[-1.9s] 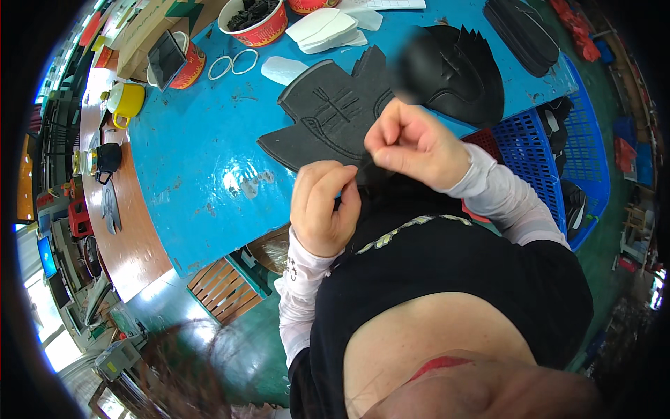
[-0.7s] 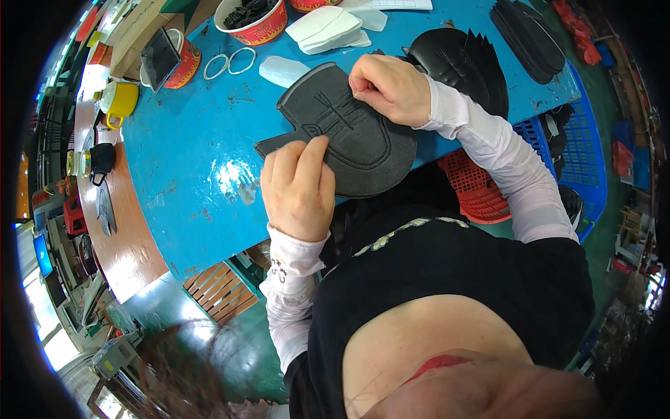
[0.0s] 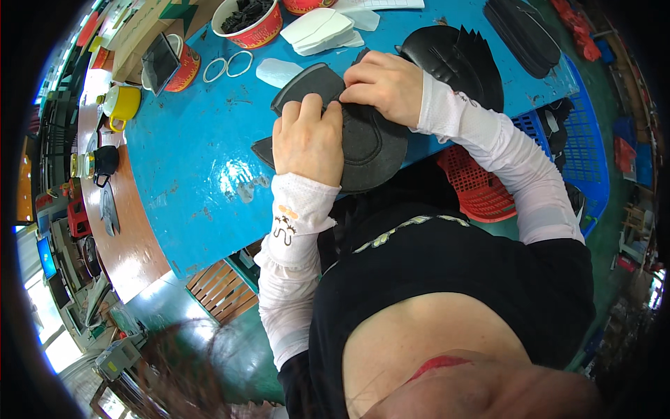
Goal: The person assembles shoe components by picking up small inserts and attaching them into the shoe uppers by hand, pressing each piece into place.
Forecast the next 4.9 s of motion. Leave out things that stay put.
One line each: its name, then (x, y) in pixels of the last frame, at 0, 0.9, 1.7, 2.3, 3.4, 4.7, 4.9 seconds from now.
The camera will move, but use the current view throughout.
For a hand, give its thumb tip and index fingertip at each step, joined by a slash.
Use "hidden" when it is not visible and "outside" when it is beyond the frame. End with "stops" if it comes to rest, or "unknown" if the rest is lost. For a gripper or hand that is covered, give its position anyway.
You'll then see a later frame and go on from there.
left hand: (332, 122)/(333, 107) (311, 165)/(306, 154) (306, 145)/(307, 126) (314, 146)/(316, 121) (241, 141)/(237, 125) outside outside
right hand: (366, 96)/(349, 93) (353, 127)/(357, 114) (335, 111)/(331, 107) (345, 118)/(335, 113) (349, 116)/(327, 112) (372, 154)/(364, 148) (370, 155)/(362, 149)

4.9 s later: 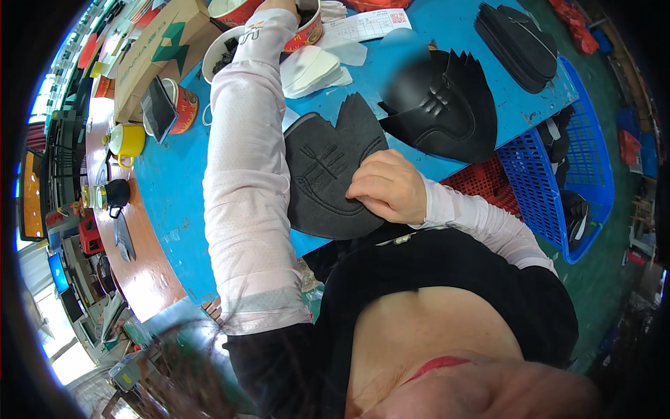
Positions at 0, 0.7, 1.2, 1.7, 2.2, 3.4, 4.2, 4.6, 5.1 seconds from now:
stack of small black insert strips: hidden hidden hidden hidden (287, 10) (268, 25) (323, 155) (292, 225) (326, 220)
left hand: (295, 20)/(295, 11) (289, 20)/(293, 13) (294, 24)/(296, 15) (287, 21)/(293, 13) (284, 15)/(286, 5) (264, 24)/(260, 14) (316, 162)/(315, 143) (296, 235)/(283, 212) (329, 227)/(313, 215)
right hand: (364, 197)/(355, 195) (363, 199)/(352, 195) (365, 198)/(355, 196) (364, 198)/(355, 196) (364, 197)/(355, 195) (362, 190)/(354, 188) (346, 156)/(343, 140) outside (345, 232)/(339, 222)

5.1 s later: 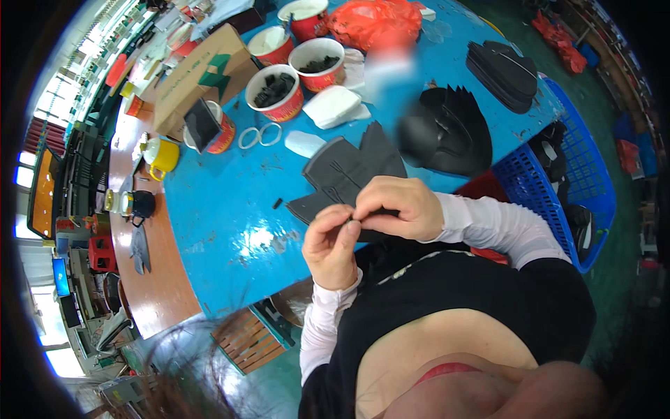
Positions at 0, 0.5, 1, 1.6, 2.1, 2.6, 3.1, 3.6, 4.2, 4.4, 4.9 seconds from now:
stack of small black insert strips: (351, 217) (352, 211) (365, 224) (344, 216) (355, 223) (374, 230) hidden hidden hidden hidden hidden
left hand: (353, 225)/(340, 213) (344, 221)/(338, 195) (366, 236)/(356, 218) (357, 227)/(329, 203) (365, 231)/(348, 214) (372, 233)/(369, 222) (361, 222)/(364, 211) (361, 203)/(359, 187) (364, 200)/(361, 186) (356, 201)/(352, 184) (361, 196)/(359, 177)
right hand: (368, 226)/(363, 216) (367, 205)/(361, 197) (377, 229)/(373, 213) (363, 204)/(352, 193) (367, 218)/(363, 208) (388, 227)/(389, 211) (375, 169)/(376, 162) (369, 171)/(369, 165) (384, 174)/(370, 171) (385, 173)/(371, 171) (390, 164)/(374, 158)

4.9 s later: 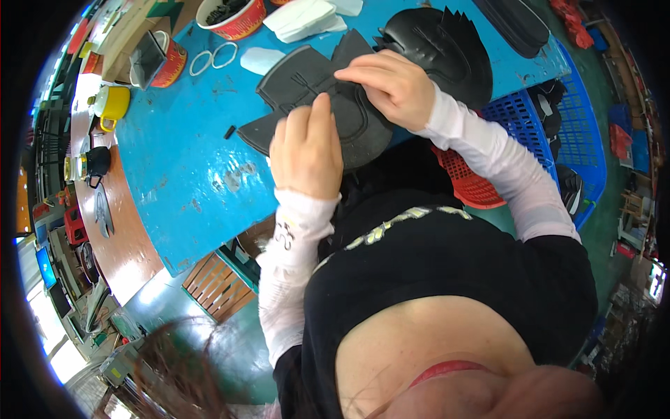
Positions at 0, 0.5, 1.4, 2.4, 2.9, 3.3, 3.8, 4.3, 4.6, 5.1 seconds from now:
black embossed shoe upper: (317, 94) (317, 94) (317, 94) (317, 94) (317, 94) (317, 94) (440, 48) stops
stack of small black insert strips: hidden (328, 166) hidden hidden hidden (275, 205) (323, 184) (338, 150) (331, 160) (333, 160)
left hand: (327, 121)/(325, 97) (334, 177)/(323, 157) (299, 156)/(298, 143) (294, 141)/(305, 117) (289, 140)/(298, 117) (287, 198)/(279, 186) (326, 195)/(312, 167) (339, 163)/(324, 139) (334, 170)/(321, 153) (337, 167)/(329, 149)
right hand: (366, 83)/(346, 75) (340, 170)/(340, 155) (327, 111)/(327, 106) (342, 106)/(327, 103) (341, 111)/(321, 106) (360, 164)/(346, 148) (489, 58)/(483, 60) (361, 153)/(357, 135) (351, 162)/(351, 152) (357, 157)/(366, 145)

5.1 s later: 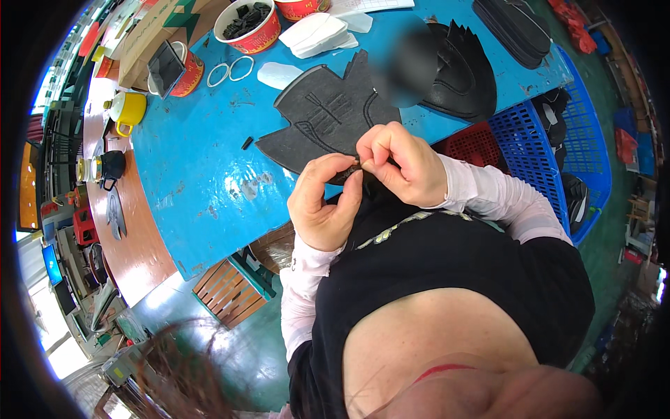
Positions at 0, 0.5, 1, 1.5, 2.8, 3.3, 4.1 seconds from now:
left hand: (352, 177)/(345, 159) (329, 160)/(327, 144) (334, 158)/(331, 143) (344, 141)/(345, 116) (357, 184)/(347, 164) (329, 166)/(325, 152) (319, 158)/(323, 132)
right hand: (371, 167)/(379, 156) (356, 101)/(353, 96) (362, 107)/(361, 101) (355, 112)/(355, 103) (365, 179)/(371, 168) (340, 120)/(342, 119) (357, 111)/(346, 113)

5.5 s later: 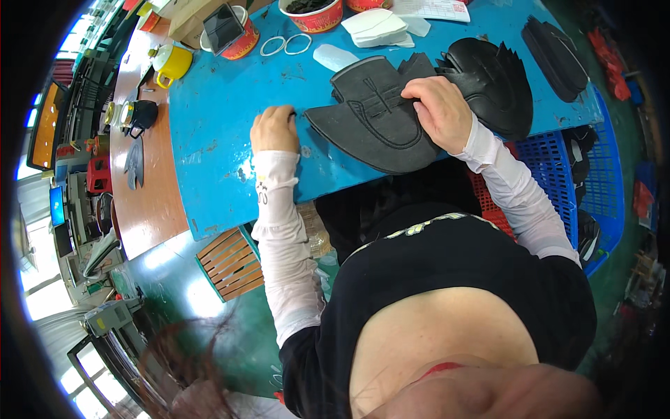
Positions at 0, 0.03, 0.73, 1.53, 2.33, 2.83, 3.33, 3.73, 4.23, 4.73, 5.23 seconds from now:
stack of small black insert strips: hidden hidden hidden hidden (337, 86) (383, 135) (393, 154) hidden hidden hidden (390, 118)
left hand: (291, 113)/(289, 101) (290, 113)/(287, 100) (274, 146)/(276, 124) (298, 136)/(286, 116) (328, 128)/(297, 103) (369, 142)/(372, 124) (396, 160)/(391, 147) (370, 145)/(374, 128) (373, 128)/(384, 104) (385, 116)/(394, 97) (385, 127)/(379, 109)
right hand: (420, 101)/(408, 92) (421, 101)/(409, 92) (424, 104)/(412, 93) outside (346, 85)/(335, 79) (397, 133)/(395, 122) (412, 157)/(418, 151) (417, 89)/(423, 81) (406, 95)/(409, 91) (414, 101)/(412, 97) (400, 130)/(398, 120)

